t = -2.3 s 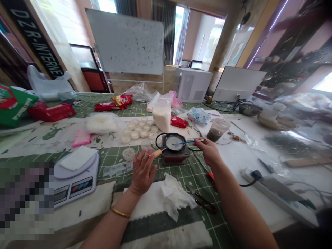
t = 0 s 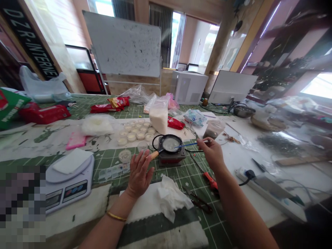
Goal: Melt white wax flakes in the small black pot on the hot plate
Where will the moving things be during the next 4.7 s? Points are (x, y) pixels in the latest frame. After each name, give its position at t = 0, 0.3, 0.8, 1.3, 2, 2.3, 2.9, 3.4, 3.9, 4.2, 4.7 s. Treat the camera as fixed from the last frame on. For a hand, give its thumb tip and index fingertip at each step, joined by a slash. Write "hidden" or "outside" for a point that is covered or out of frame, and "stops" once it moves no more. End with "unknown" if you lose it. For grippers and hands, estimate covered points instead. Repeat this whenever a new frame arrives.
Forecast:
thin blue stirring stick: (191, 145) (195, 150) (189, 139) (189, 143) (178, 151) (178, 153) (177, 151) (186, 147) (187, 147) (185, 148) (188, 147)
right hand: (199, 139)/(200, 143) (205, 144)/(205, 149) (190, 132)/(193, 136) (191, 137)/(192, 139) (182, 149)/(179, 149) (182, 149)/(179, 149) (182, 148)/(179, 149) (196, 148)/(193, 146) stops

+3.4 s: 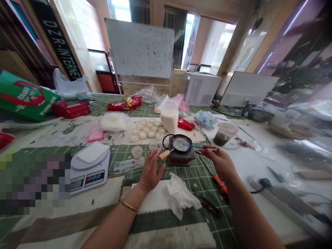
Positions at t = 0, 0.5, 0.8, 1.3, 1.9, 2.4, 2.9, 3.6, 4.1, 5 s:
thin blue stirring stick: (197, 147) (197, 147) (195, 148) (199, 147) (201, 147) (195, 141) (197, 141) (193, 136) (177, 130) (175, 127)
left hand: (163, 164)/(160, 150) (162, 163)/(160, 149) (162, 163)/(160, 150) (162, 164)/(162, 153) (167, 171)/(160, 179) (168, 172)/(161, 179) (168, 171)/(161, 180) (171, 178)/(162, 184) (173, 182)/(163, 186) (173, 183)/(162, 186)
right hand: (207, 148)/(204, 146) (206, 148)/(204, 147) (205, 148)/(204, 148) (206, 149)/(205, 148) (207, 148)/(207, 146) (201, 139)/(198, 140) (195, 138)/(193, 140) (193, 132)/(192, 136) (177, 121)/(177, 126) (173, 118)/(174, 121)

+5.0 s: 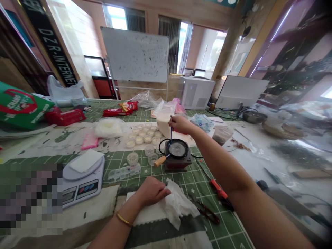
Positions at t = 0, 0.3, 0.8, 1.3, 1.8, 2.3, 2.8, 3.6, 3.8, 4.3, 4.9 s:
thin blue stirring stick: (171, 132) (189, 137) (189, 136) (189, 135) (194, 142) (186, 148) (192, 150) (189, 149) (187, 145) (193, 143) (193, 145)
left hand: (170, 190)/(160, 194) (172, 192)/(160, 194) (172, 196)/(160, 196) (172, 197)/(161, 197) (168, 192)/(161, 195) stops
right hand: (169, 123)/(170, 127) (185, 128)/(188, 133) (192, 130)/(191, 135) (192, 129)/(191, 133) (192, 133)/(194, 139) (194, 146)/(192, 147) (194, 146)/(192, 147) (194, 144)/(191, 147) (194, 144)/(191, 145) (196, 142)/(195, 144) (196, 142)/(194, 144)

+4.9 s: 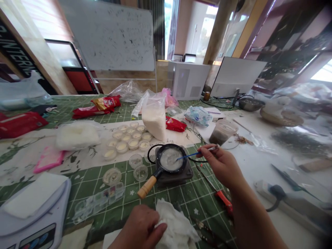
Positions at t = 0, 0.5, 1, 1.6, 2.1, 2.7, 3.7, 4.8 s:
thin blue stirring stick: (193, 155) (182, 159) (195, 153) (190, 158) (181, 160) (184, 161) (188, 159) (196, 163)
crumpled white tissue: (175, 226) (175, 226) (175, 226) (175, 226) (177, 226) (182, 239) (184, 248) (185, 248)
left hand: (163, 223)/(152, 232) (163, 223)/(152, 232) (163, 223)/(152, 233) (163, 223)/(152, 232) (164, 228)/(166, 208) outside/(171, 246) outside outside/(166, 248)
right hand: (197, 152)/(195, 153) (194, 154)/(190, 154) (198, 151)/(195, 152) (195, 154)/(192, 154) (194, 158)/(188, 155) (196, 160)/(189, 156) (192, 167)/(185, 158) (204, 172)/(195, 163)

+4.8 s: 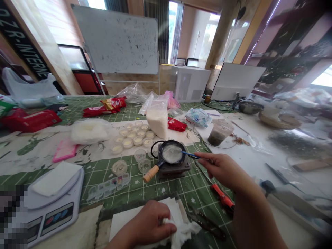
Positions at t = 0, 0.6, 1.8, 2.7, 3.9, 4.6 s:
thin blue stirring stick: (193, 156) (188, 156) (193, 157) (185, 151) (184, 155) (189, 155)
right hand: (199, 162)/(192, 156) (192, 161)/(186, 155) (199, 163)/(192, 158) (190, 160)/(183, 153) (191, 158)/(184, 151) (193, 158)/(187, 154)

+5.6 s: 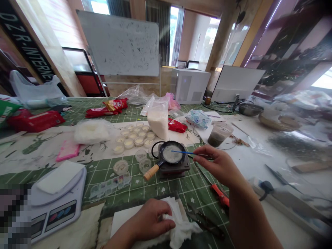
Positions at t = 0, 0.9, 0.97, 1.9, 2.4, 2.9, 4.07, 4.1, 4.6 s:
thin blue stirring stick: (189, 153) (184, 153) (190, 151) (190, 156) (185, 150) (181, 158) (185, 158) (182, 159) (191, 153)
left hand: (174, 225)/(171, 220) (174, 225)/(171, 220) (174, 225)/(171, 220) (169, 223)/(170, 223) stops
right hand: (195, 157)/(192, 154) (194, 157)/(187, 154) (195, 155)/(189, 152) (193, 154)/(188, 154) (193, 154)/(187, 153) (191, 157)/(185, 155) (190, 160)/(184, 157) (190, 159)/(184, 156) (193, 155)/(188, 154)

